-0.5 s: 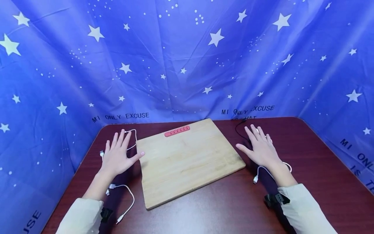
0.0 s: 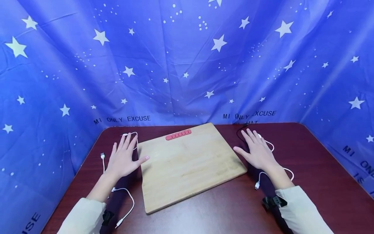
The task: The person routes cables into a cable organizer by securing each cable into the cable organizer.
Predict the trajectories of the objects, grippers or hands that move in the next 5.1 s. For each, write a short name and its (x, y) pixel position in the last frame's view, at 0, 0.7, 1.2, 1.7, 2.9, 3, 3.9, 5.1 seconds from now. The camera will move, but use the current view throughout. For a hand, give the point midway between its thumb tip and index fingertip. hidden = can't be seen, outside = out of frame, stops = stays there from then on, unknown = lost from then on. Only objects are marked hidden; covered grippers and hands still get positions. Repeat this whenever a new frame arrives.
left hand: (144, 146) (148, 153) (151, 159) (154, 166) (158, 172) (158, 172) (159, 173) (158, 168)
right hand: (242, 140) (235, 144) (230, 149) (227, 154) (220, 156) (220, 157) (221, 157) (222, 160)

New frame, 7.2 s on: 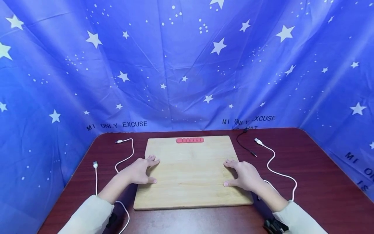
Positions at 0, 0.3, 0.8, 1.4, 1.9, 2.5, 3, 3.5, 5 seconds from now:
left hand: (160, 172) (158, 173) (158, 173) (159, 173) (159, 173) (159, 173) (158, 173) (159, 169) (140, 153)
right hand: (227, 175) (226, 176) (227, 176) (227, 176) (227, 176) (227, 175) (228, 175) (225, 171) (203, 172)

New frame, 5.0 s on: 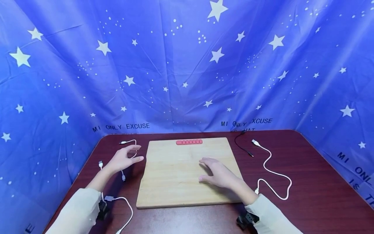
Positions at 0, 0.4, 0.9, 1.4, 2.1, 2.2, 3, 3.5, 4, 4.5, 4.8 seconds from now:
left hand: (143, 152) (138, 148) (129, 146) (123, 145) (120, 143) (120, 143) (123, 145) (123, 146) (125, 143) (131, 138) (131, 132)
right hand: (202, 170) (193, 170) (186, 172) (181, 174) (174, 173) (173, 172) (165, 174) (159, 175) (156, 173) stops

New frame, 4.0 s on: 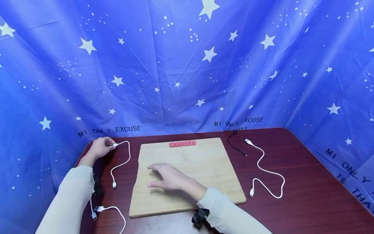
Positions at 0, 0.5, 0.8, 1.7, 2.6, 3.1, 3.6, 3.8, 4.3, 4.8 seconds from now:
short white USB cable: (127, 161) (132, 161) (132, 160) (140, 161) (147, 163) (152, 163) (157, 161) (158, 160) (165, 160) (167, 162)
left hand: (115, 147) (121, 141) (121, 135) (133, 130) (148, 129) (148, 125) (149, 120) (149, 120) (154, 120) (160, 122)
right hand: (149, 177) (149, 175) (149, 174) (146, 167) (146, 162) (151, 166) (154, 162) (156, 161) (165, 161) (167, 162)

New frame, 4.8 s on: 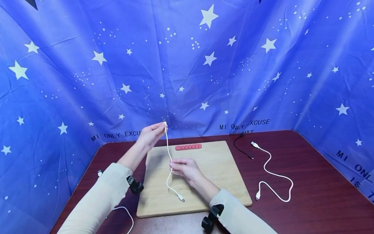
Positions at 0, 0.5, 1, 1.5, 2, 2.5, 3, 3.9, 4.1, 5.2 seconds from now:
short white USB cable: (172, 162) (173, 162) (173, 164) (175, 165) (177, 165) (178, 163) (181, 165) (185, 166) (186, 166) (186, 170)
left hand: (166, 125) (168, 130) (169, 129) (171, 132) (174, 131) (176, 129) (178, 133) (182, 137) (181, 137) (184, 142)
right hand: (173, 164) (175, 164) (175, 165) (177, 168) (178, 167) (180, 164) (182, 166) (186, 167) (187, 167) (187, 171)

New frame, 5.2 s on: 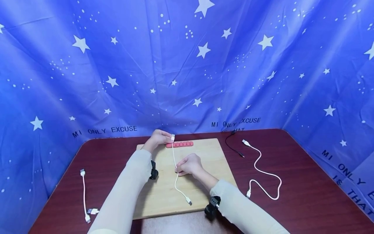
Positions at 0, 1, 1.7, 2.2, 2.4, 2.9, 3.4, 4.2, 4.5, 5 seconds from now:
left hand: (175, 140) (175, 140) (174, 140) (171, 141) (168, 142) (163, 142) (148, 144) (109, 157) (96, 164) (83, 171)
right hand: (178, 170) (178, 169) (178, 172) (175, 172) (174, 172) (171, 171) (166, 172) (159, 175) (157, 176) (149, 181)

